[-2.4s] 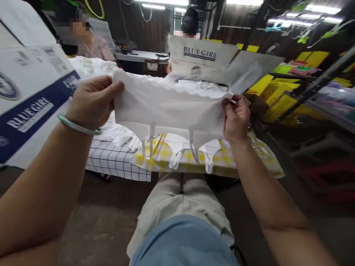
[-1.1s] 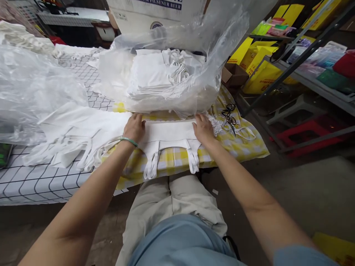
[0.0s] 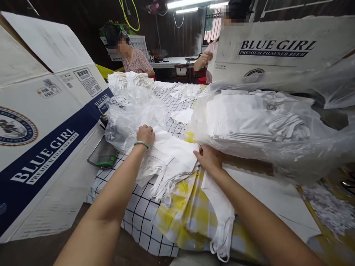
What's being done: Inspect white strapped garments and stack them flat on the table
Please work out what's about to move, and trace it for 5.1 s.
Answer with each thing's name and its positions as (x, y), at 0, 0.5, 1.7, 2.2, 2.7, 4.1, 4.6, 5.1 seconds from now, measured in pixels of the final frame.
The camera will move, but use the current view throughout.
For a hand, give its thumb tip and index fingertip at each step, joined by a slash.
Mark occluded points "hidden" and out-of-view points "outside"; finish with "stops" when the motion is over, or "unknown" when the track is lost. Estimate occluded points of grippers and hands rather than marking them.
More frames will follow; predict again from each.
white strapped garment: (173, 151) (172, 151) hidden (269, 216) (255, 197) (258, 199) stops
white strapped garment: hidden hidden hidden (170, 156) (170, 156) (172, 152) (169, 152) (165, 177)
left hand: (154, 134)/(154, 132) (157, 134)/(154, 130) (257, 252)/(242, 225) (227, 180)/(221, 177) (217, 168)/(214, 165) (153, 134)/(153, 133) (153, 133)/(150, 131) (112, 121)/(107, 119)

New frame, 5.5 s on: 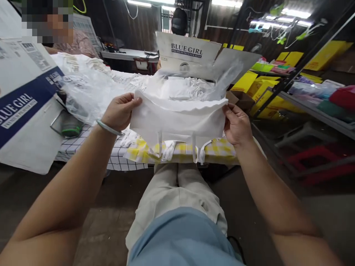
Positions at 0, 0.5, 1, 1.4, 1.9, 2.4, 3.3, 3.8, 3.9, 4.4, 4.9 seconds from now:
white strapped garment: (179, 122) (187, 132) (185, 132) (185, 133) (182, 132) (187, 132) (187, 132) (187, 132) (187, 132) (187, 132) hidden
white strapped garment: hidden (129, 123) (129, 123) (129, 123) (129, 123) (133, 124) (133, 124) (120, 108) (116, 101) (161, 101) (187, 134)
left hand: (144, 99)/(142, 101) (170, 120)/(167, 122) (165, 122)/(164, 122) (177, 128)/(175, 122) (169, 127)/(169, 122) (108, 111)/(107, 109) (117, 109)/(113, 106) (97, 78)/(92, 80) (85, 67)/(79, 70) (119, 74)/(116, 79) (167, 120)/(163, 121)
right hand: (223, 106)/(222, 104) (208, 124)/(209, 125) (207, 128)/(206, 125) (195, 129)/(196, 125) (194, 131)/(195, 125) (152, 117)/(156, 119) (151, 116)/(150, 115) (150, 113)/(149, 112) (149, 106)/(150, 107) (205, 86)/(205, 90) (215, 121)/(217, 122)

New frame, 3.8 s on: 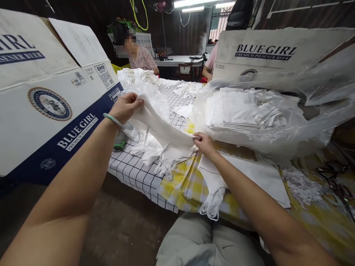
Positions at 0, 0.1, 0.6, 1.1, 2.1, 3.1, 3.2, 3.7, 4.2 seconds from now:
white strapped garment: (162, 129) (160, 123) (226, 147) (245, 181) (236, 174) (245, 178) (243, 175) stops
left hand: (146, 100)/(141, 102) (136, 92)/(131, 94) (175, 117)/(169, 122) (221, 160)/(213, 160) (261, 180)/(261, 173) (267, 189)/(266, 174) (228, 163)/(231, 156) (155, 125)/(153, 123) (157, 122)/(160, 122)
right hand: (194, 139)/(193, 136) (196, 134)/(196, 134) outside (328, 192)/(326, 189) (300, 244)/(298, 244) (281, 244)/(290, 234) (246, 200)/(245, 197) (193, 143)/(193, 143) (193, 144)/(193, 143)

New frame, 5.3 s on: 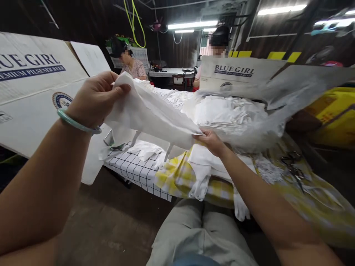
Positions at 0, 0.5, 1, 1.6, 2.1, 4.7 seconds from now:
white strapped garment: (153, 117) (231, 177) (222, 166) (219, 163) (221, 163) hidden
left hand: (132, 86)/(128, 88) (200, 151)/(196, 150) (201, 152)/(198, 150) (198, 147)/(197, 147) (210, 183)/(206, 180) (172, 106)/(170, 108)
right hand: (193, 136)/(190, 134) (305, 173)/(294, 165) (252, 166)/(251, 165) (251, 161)/(250, 160) (230, 164)/(227, 156) (167, 125)/(164, 120)

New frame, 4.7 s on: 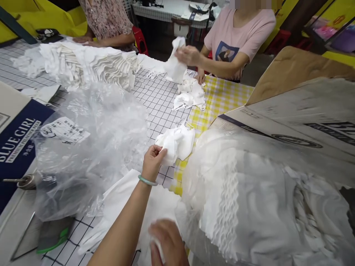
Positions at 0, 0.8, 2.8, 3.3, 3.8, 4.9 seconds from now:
left hand: (167, 150)/(162, 152) (149, 168)/(144, 171) (170, 196)/(166, 193) outside/(199, 245) unknown
right hand: (149, 249)/(143, 235) (155, 167)/(158, 167) outside outside outside unknown

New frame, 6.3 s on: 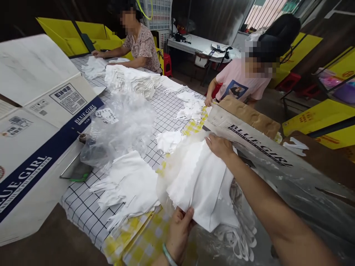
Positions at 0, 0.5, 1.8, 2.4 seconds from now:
stack of white strapped garments: (202, 183) (200, 178) (201, 185) (214, 184)
left hand: (194, 207)/(193, 197) (222, 196)/(225, 181) (199, 149)/(199, 157) (233, 176)/(227, 160)
right hand: (206, 140)/(211, 141) (208, 143)/(208, 140) (210, 156)/(218, 149) (230, 172)/(235, 164)

